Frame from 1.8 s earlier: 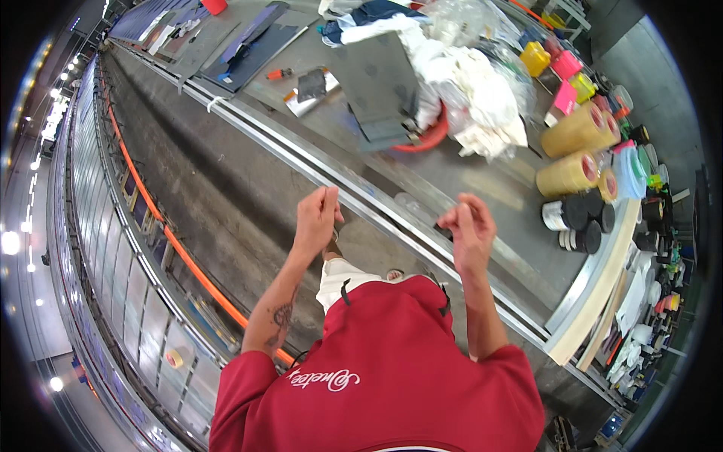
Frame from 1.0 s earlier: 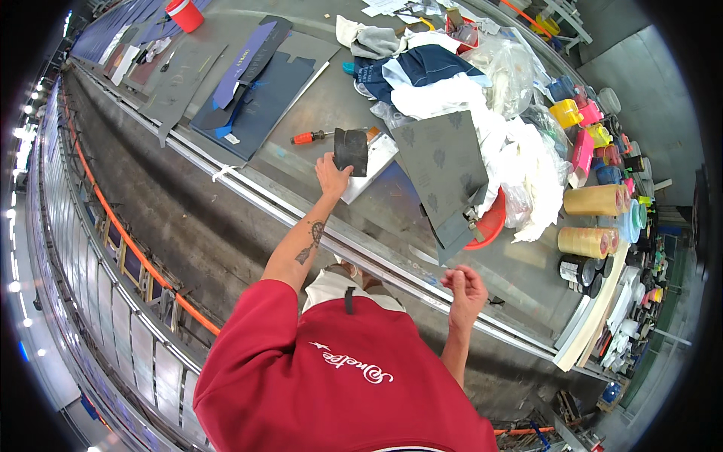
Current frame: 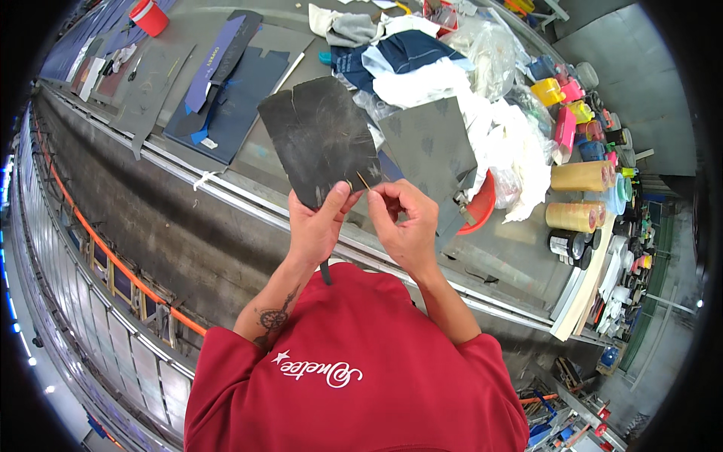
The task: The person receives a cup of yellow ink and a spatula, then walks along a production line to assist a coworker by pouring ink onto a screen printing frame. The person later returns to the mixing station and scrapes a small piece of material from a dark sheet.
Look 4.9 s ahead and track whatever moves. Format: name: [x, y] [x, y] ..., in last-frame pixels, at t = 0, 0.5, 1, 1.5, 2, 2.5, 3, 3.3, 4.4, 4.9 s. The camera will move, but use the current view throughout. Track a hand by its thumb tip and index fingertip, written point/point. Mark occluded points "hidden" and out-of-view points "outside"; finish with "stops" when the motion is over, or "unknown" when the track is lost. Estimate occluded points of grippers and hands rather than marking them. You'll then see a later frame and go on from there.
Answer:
dark sandpaper sheet: [320, 140] [295, 113] [285, 111] [278, 116] [271, 116] [266, 120] [257, 125] [251, 123] [248, 132] [252, 134]
thin wooden toothpick: [364, 182] [363, 160] [360, 163] [356, 174] [351, 174] [347, 175] [338, 175] [337, 177] [336, 182] [339, 184]
left hand: [339, 183]/[340, 166] [333, 168]/[331, 148] [329, 169]/[319, 146] [326, 177]/[319, 150] [321, 177]/[314, 151] [318, 179]/[310, 153] [313, 182]/[300, 152] [308, 179]/[298, 153] [305, 191]/[293, 158] [308, 194]/[293, 163]
right hand: [374, 196]/[375, 195] [373, 180]/[377, 182] [368, 187]/[373, 181] [371, 198]/[372, 188] [367, 202]/[366, 189] [368, 205]/[362, 193] [362, 213]/[357, 190] [360, 216]/[356, 191] [353, 206]/[352, 199] [352, 206]/[345, 211]

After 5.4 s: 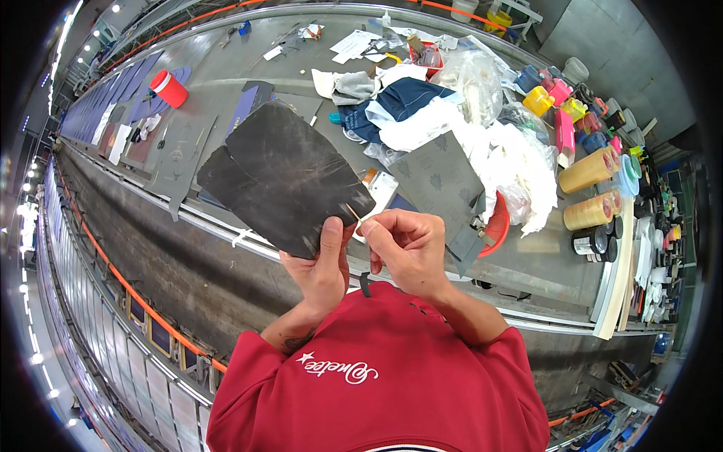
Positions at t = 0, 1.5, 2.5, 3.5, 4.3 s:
dark sandpaper sheet: [285, 179] [286, 179] [279, 183] [274, 182] [269, 183]
thin wooden toothpick: [354, 214] [353, 212] [346, 218] [340, 216] [339, 213]
right hand: [366, 226]/[359, 238] [365, 228]/[366, 227] [366, 239]/[357, 229] [360, 236]/[352, 226] [359, 231]/[348, 221]

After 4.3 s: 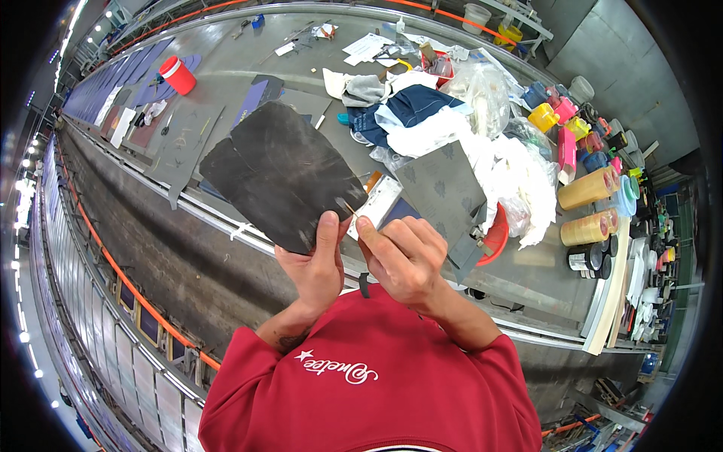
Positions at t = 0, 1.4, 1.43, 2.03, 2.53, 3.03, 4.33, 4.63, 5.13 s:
dark sandpaper sheet: [282, 176] [277, 175] [277, 175] [291, 180] [294, 185] [274, 184] stops
thin wooden toothpick: [351, 211] [386, 216] [388, 217] [404, 232] [426, 212] [356, 218] [375, 217] [365, 222] [360, 204]
left hand: [329, 218]/[318, 197] [320, 213]/[310, 193] [320, 213]/[310, 193] [332, 224]/[326, 205] [336, 231]/[327, 210] [332, 226]/[323, 212] [327, 234]/[315, 213] [328, 237]/[313, 213] [333, 227]/[328, 218]
right hand: [369, 231]/[362, 220] [394, 233]/[371, 226] [395, 235]/[371, 225] [421, 250]/[384, 202] [430, 234]/[404, 201] [375, 227]/[372, 218] [400, 218]/[385, 234] [384, 223]/[379, 237] [372, 215]/[379, 218]

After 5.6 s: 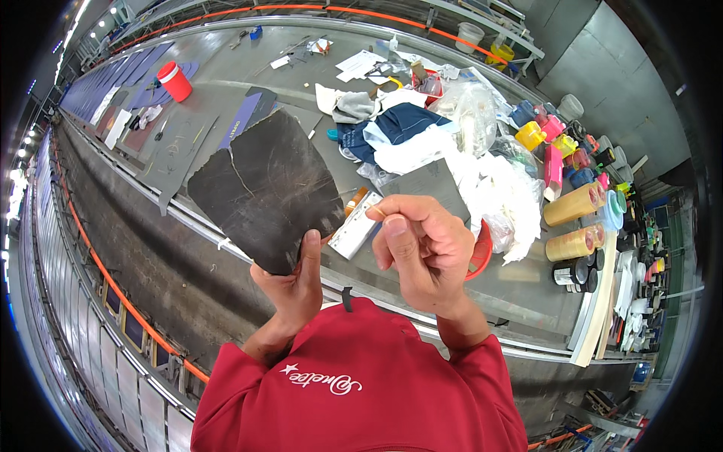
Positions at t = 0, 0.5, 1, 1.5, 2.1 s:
dark sandpaper sheet: [267, 190] [271, 179] [260, 180] stops
thin wooden toothpick: [380, 214] [356, 219] [339, 224] stops
left hand: [311, 232]/[308, 223] [308, 225]/[300, 204] [304, 227]/[290, 202] [304, 227]/[292, 202] [308, 225]/[295, 198]
right hand: [389, 221]/[372, 215] [393, 210]/[380, 199] [350, 233]/[354, 229] [342, 231]/[341, 234] [346, 228]/[342, 237]

